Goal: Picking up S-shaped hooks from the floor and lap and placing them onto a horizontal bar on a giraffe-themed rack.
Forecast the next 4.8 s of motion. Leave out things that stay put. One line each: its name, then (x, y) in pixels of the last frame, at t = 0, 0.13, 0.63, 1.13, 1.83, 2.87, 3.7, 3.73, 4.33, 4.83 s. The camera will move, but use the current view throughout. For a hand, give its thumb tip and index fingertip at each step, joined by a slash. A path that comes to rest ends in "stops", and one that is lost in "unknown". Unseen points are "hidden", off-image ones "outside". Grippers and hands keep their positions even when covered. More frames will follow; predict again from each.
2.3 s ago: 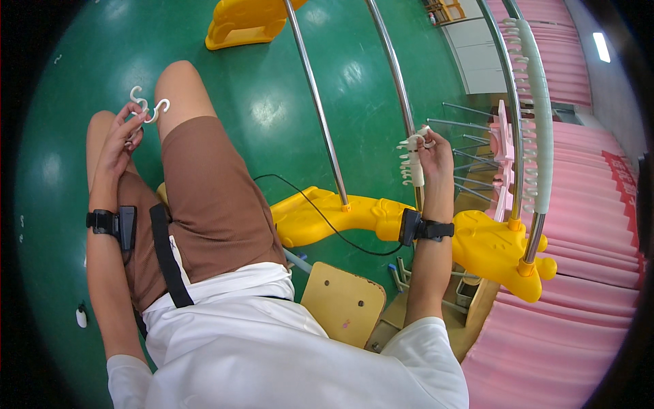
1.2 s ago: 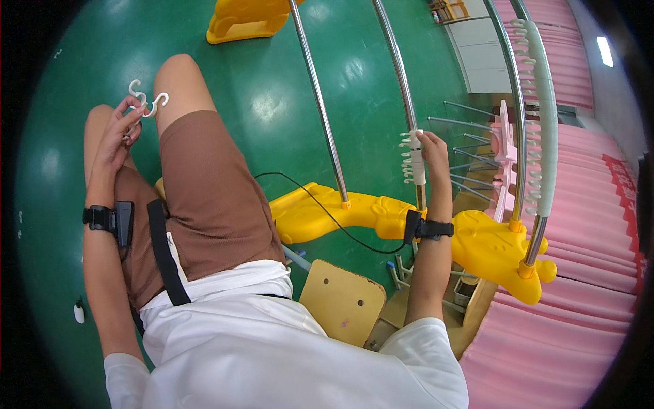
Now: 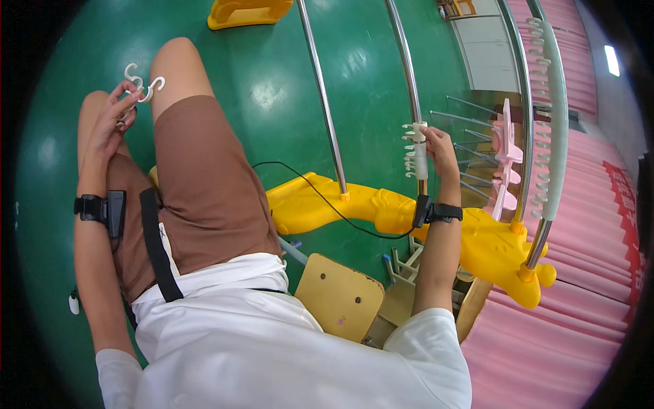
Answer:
right hand: (423, 124)/(421, 133) (423, 125)/(420, 132) (424, 125)/(421, 134) (424, 124)/(420, 132) (424, 124)/(420, 131) (425, 124)/(421, 130) (420, 121)/(416, 123) (418, 121)/(415, 123) (449, 122)/(448, 125) (435, 113)/(435, 119)

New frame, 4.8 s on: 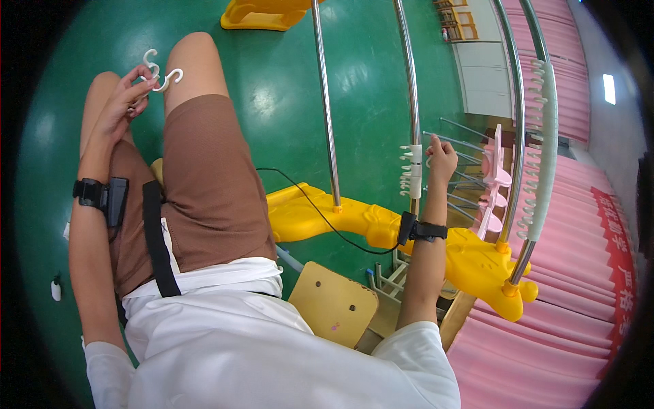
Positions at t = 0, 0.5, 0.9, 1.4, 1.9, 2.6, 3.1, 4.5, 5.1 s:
right hand: (433, 136)/(432, 142) (431, 134)/(431, 129) (427, 134)/(428, 131) (424, 141)/(428, 136) (424, 140)/(413, 137) (424, 139)/(415, 133) (428, 138)/(423, 128) (425, 137)/(416, 132) (424, 137)/(414, 131)

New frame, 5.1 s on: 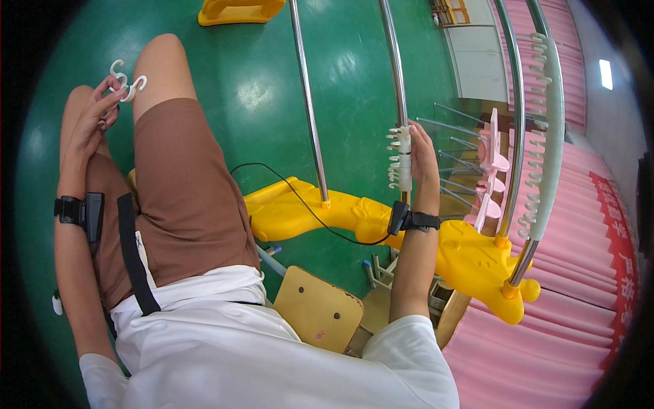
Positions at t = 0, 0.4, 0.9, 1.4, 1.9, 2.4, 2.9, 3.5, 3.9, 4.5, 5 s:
bunch of white S-shaped hooks: (126, 83) (126, 82) (127, 81) (126, 82) (127, 82) (126, 82) (128, 82) (127, 82) (127, 82) (129, 82) (230, 107)
right hand: (413, 124)/(403, 119) (413, 125)/(404, 118) (406, 130)/(403, 123) (398, 142)/(398, 125) (397, 134)/(395, 125) (406, 115)/(393, 127) (398, 120)/(396, 129) (397, 122)/(393, 128) (400, 120)/(392, 125) (403, 121)/(394, 127) (396, 129)/(410, 121)

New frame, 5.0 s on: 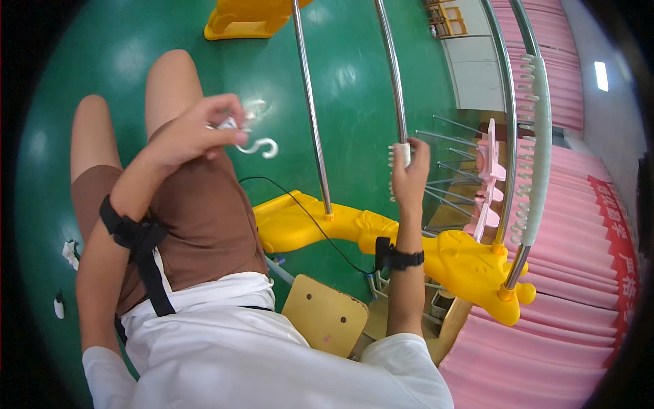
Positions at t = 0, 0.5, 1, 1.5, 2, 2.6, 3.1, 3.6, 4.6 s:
bunch of white S-shaped hooks: (245, 125) (274, 135) (269, 119) (270, 116) (272, 117) (273, 121) (276, 125) (278, 126) hidden
white S-shaped hook: (259, 148) (268, 144) (269, 138) (361, 123) (409, 135) (404, 139) (403, 139) stops
left hand: (246, 133)/(237, 125) (278, 156)/(272, 146) (276, 130)/(266, 124) (274, 127)/(267, 122) (276, 132)/(271, 126) (277, 135)/(271, 130) (277, 139)/(272, 133) (278, 141)/(272, 134) unknown
right hand: (397, 145)/(410, 137) (272, 182)/(277, 158) (265, 144)/(280, 133) (362, 121)/(367, 119) (420, 130)/(414, 133) (409, 134)/(410, 129) (407, 136)/(411, 129) (406, 135)/(410, 126) (400, 129)/(407, 127)

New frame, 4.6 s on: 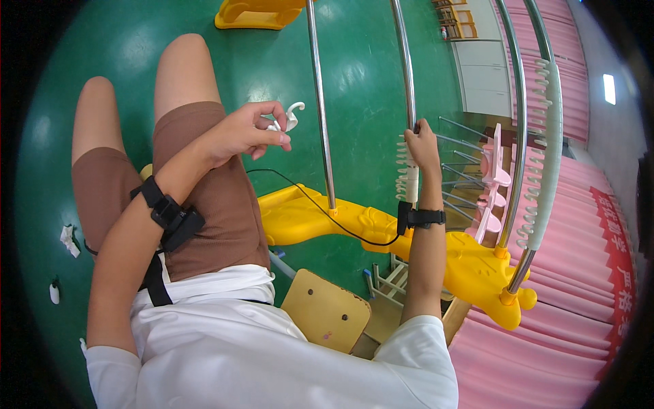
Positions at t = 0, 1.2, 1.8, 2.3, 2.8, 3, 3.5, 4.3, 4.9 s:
bunch of white S-shaped hooks: hidden (290, 122) (288, 120) (288, 120) (287, 119) (286, 121) (290, 121) (281, 139) (274, 128)
white S-shaped hook: hidden hidden hidden hidden hidden hidden hidden (295, 138) (417, 131)
right hand: (408, 127)/(414, 126) (424, 115)/(413, 123) (422, 115)/(413, 120) (420, 115)/(412, 122) (419, 113)/(413, 121) (413, 114)/(412, 125) (414, 114)/(423, 112) (293, 141)/(291, 105) (425, 110)/(423, 109)

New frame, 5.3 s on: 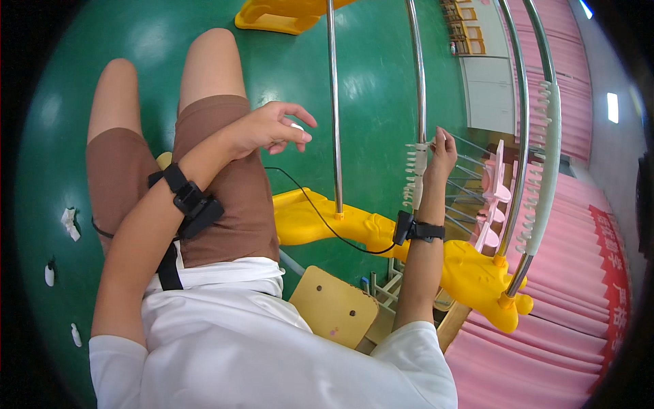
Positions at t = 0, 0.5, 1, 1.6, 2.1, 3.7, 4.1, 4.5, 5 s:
white S-shaped hook: (429, 144) (423, 141) stops
right hand: (439, 127)/(437, 128) (434, 132)/(430, 139) (432, 133)/(426, 138) (425, 132)/(420, 137) (425, 132)/(419, 137) (423, 133)/(423, 122) (422, 134)/(419, 128) (425, 139)/(423, 139) (426, 140)/(422, 139)

